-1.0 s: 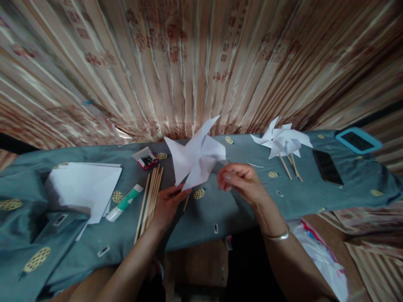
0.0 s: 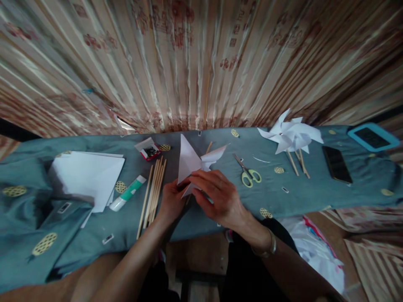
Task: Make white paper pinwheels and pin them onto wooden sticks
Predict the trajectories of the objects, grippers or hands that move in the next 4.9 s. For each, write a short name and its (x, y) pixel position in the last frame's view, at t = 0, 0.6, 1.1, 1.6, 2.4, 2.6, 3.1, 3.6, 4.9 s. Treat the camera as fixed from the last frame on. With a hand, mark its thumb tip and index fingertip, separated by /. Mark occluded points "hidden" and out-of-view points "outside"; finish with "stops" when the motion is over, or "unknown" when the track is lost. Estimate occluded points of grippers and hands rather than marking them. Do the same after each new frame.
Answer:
white paper pinwheel: (195, 162) (196, 170) (203, 179) (203, 181) (210, 183) (212, 181) (213, 180) (211, 179) (213, 176)
wooden stick: (199, 174) (191, 206) (196, 214) (218, 215) stops
silver thumbtack: hidden hidden hidden (200, 208) (209, 195) (211, 192) (216, 185) (213, 186) (215, 181)
left hand: (200, 186)/(198, 180) (200, 197)/(195, 191) (197, 210)/(197, 206) (193, 208)/(198, 202) (205, 195)/(207, 195) (206, 191)/(208, 192) (207, 188)/(209, 190) (208, 189)/(209, 189) (212, 180)/(208, 161)
right hand: (196, 191)/(184, 182) (211, 168)/(214, 149) (222, 175)/(220, 160) (218, 184)/(208, 180) (221, 199)/(214, 191) (220, 195)/(216, 187) (218, 187)/(216, 184) (216, 184)/(214, 185) (220, 183)/(215, 184)

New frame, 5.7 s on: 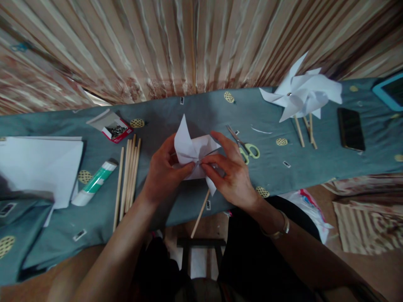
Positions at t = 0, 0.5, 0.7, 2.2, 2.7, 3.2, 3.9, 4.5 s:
white paper pinwheel: (196, 155) (196, 155) (194, 156) (190, 151) (194, 154) (206, 152) (249, 144) (251, 191)
wooden stick: (205, 200) (205, 200) (205, 200) (205, 200) (205, 200) (205, 200) (213, 181) (186, 175)
silver thumbtack: (199, 163) (198, 163) (198, 163) (194, 158) (197, 160) (208, 154) (260, 141) hidden
left hand: (198, 162)/(188, 135) (200, 165)/(193, 142) (198, 165)/(191, 141) (194, 159)/(183, 138) (197, 162)/(184, 140) (204, 166)/(186, 133) (207, 183)/(209, 186) (193, 171)/(197, 174)
right hand: (206, 165)/(202, 165) (205, 164)/(201, 165) (205, 166)/(198, 165) (200, 162)/(217, 125) (199, 166)/(205, 139) (209, 154)/(216, 131) (259, 140)/(261, 121) (254, 179)/(234, 132)

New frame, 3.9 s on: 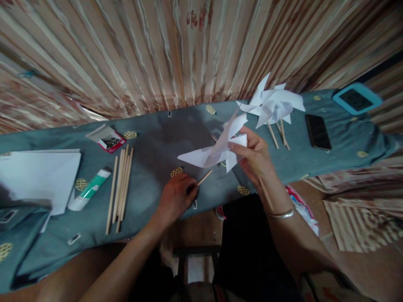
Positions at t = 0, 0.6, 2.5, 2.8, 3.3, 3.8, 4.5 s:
white paper pinwheel: (220, 148) (217, 184) (182, 205) (169, 204) (174, 201) (175, 198) (177, 195)
wooden stick: (198, 183) (173, 179) (149, 190) (149, 189) (151, 189) stops
left hand: (194, 186)/(195, 188) (181, 175)/(185, 179) (160, 192)/(157, 191) (159, 191)/(160, 191) (160, 190)/(164, 189) (161, 188)/(166, 190) (163, 189)/(167, 190)
right hand: (225, 145)/(228, 130) (214, 174)/(206, 140) (191, 200)/(177, 168) (189, 196)/(167, 166) (192, 196)/(174, 168) (191, 193)/(173, 162) (191, 190)/(179, 158)

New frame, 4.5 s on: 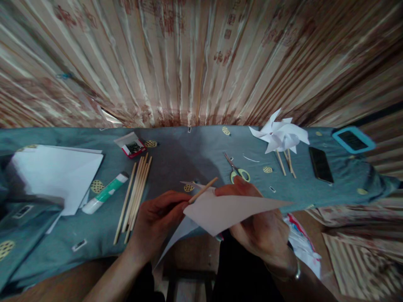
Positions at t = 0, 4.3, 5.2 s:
white paper pinwheel: (219, 211) (221, 224) (226, 218)
wooden stick: (188, 202) (175, 210) (175, 208)
left hand: (195, 203)/(194, 204) (166, 218)/(185, 207) (169, 213)/(183, 205)
right hand: (225, 208)/(231, 180) (227, 216)/(211, 200) (219, 213)/(202, 197)

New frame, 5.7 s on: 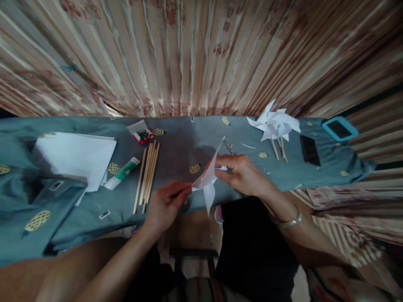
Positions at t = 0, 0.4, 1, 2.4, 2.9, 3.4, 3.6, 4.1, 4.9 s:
white paper pinwheel: (210, 176) (207, 189) (193, 193) (193, 197) (193, 196) (192, 195) (191, 191) (167, 146) (175, 123)
wooden stick: (189, 188) (187, 230) (178, 236) (187, 234) (187, 233) (185, 233) (184, 233) (174, 188) (182, 154)
silver thumbtack: hidden hidden hidden (194, 193) (194, 192) (194, 193) (192, 190) (168, 145) (175, 122)
left hand: (190, 190)/(196, 189) (204, 215)/(201, 208) (194, 215)/(191, 213) (198, 216)/(197, 219) (196, 217)/(197, 218) (195, 218)/(196, 219) (194, 216)/(196, 217) (179, 173)/(181, 175) (186, 161)/(183, 157)
right hand: (211, 171)/(204, 174) (209, 185)/(204, 184) (196, 189)/(194, 188) (195, 191)/(192, 190) (195, 191)/(191, 190) (197, 194)/(193, 191) (195, 187)/(195, 181) (219, 169)/(213, 168) (179, 184)/(187, 193)

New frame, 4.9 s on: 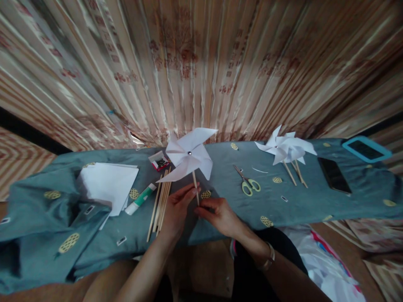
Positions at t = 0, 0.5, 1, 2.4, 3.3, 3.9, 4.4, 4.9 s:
white paper pinwheel: (190, 154) (209, 165) (206, 164) (205, 159) (213, 166) (215, 167) (227, 176) (225, 173)
wooden stick: (195, 181) (208, 193) (207, 194) (205, 202) (206, 201) (206, 199) (212, 209) (213, 205)
silver thumbtack: (190, 154) (210, 164) (207, 162) (205, 158) (213, 164) (215, 166) (227, 175) (225, 173)
left hand: (200, 190)/(196, 185) (211, 200)/(210, 195) (210, 199)/(209, 194) (208, 202)/(208, 197) (208, 206)/(207, 202) (208, 205)/(207, 200) (215, 214)/(215, 208) (214, 213)/(214, 207)
right hand: (193, 211)/(200, 221) (233, 173)/(225, 171) (226, 180)/(220, 180) (231, 179)/(223, 179) (236, 177)/(232, 178) (243, 174)/(238, 177) (274, 165)/(234, 161) (254, 171)/(237, 161)

